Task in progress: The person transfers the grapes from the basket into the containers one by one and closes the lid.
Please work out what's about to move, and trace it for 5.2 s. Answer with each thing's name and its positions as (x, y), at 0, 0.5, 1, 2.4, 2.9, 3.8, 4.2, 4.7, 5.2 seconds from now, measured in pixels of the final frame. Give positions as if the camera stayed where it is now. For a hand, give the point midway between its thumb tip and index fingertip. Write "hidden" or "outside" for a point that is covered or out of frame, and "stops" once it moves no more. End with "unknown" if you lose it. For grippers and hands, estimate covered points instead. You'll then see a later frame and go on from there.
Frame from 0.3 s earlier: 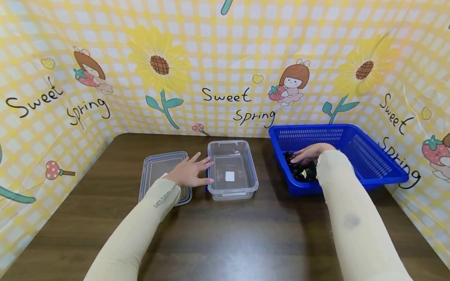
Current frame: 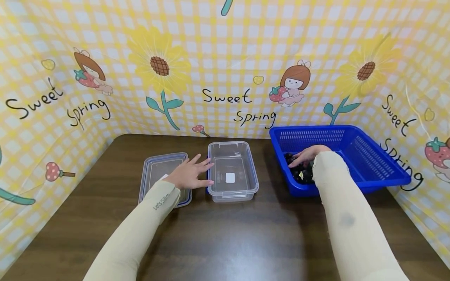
bunch of dark purple grapes: (296, 167) (296, 167) (294, 166) (299, 163) (305, 151) (277, 144) (245, 151) (229, 165) (223, 173)
right hand: (284, 161) (284, 163) (284, 161) (291, 153) (296, 140) (266, 134) (239, 141) (222, 155) (218, 165)

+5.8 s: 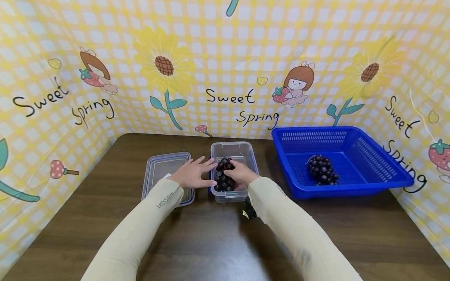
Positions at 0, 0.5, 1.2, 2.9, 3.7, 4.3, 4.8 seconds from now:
right hand: (220, 165) (248, 152) (317, 145) (312, 156) (307, 163) unknown

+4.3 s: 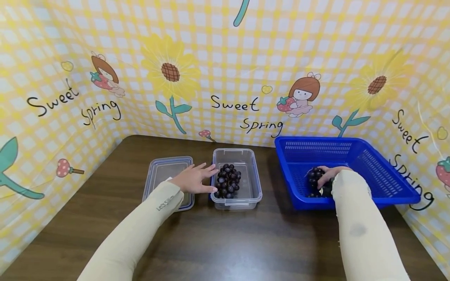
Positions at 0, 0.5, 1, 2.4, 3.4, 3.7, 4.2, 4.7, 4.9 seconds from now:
bunch of dark purple grapes: hidden hidden hidden (302, 153) (250, 160) (246, 163) (242, 172) (240, 177) (240, 178)

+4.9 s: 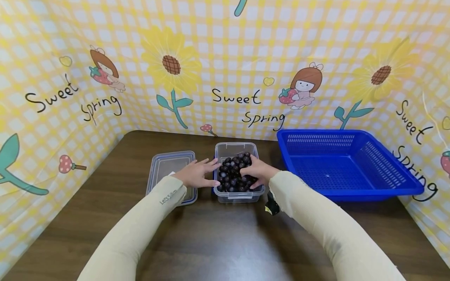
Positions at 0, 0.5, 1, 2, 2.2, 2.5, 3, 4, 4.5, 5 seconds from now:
clear plastic lid with blue seal: (172, 177) (172, 177) (172, 177) (172, 177) (172, 177) (172, 177) (172, 177) (171, 179) (170, 181) (171, 165)
right hand: (239, 164) (242, 161) (245, 163) (244, 171) (243, 170) (238, 165) (207, 167) (190, 181) (189, 194) (190, 176)

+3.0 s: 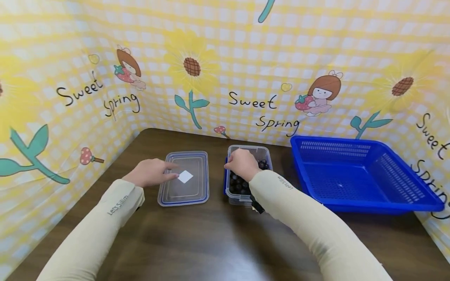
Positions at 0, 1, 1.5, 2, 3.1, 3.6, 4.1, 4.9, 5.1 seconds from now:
clear plastic lid with blue seal: (184, 177) (184, 178) (184, 179) (186, 163) (249, 146) (254, 146) (259, 145) (255, 138) (257, 132)
left hand: (172, 171) (156, 177) (155, 191) (156, 172) (217, 152) (220, 151) (223, 148) (224, 140) (225, 134)
right hand: (221, 168) (203, 181) (202, 193) (204, 176) (268, 153) (272, 144) (274, 138) (271, 137) (274, 132)

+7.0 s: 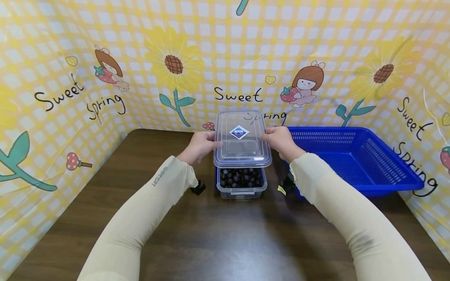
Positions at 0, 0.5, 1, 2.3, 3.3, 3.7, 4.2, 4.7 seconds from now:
clear plastic lid with blue seal: (241, 137) (241, 144) (240, 148) (238, 159) stops
left hand: (214, 140) (215, 148) (215, 153) (214, 160) (218, 162) (218, 163) stops
right hand: (254, 135) (254, 141) (253, 146) (249, 156) stops

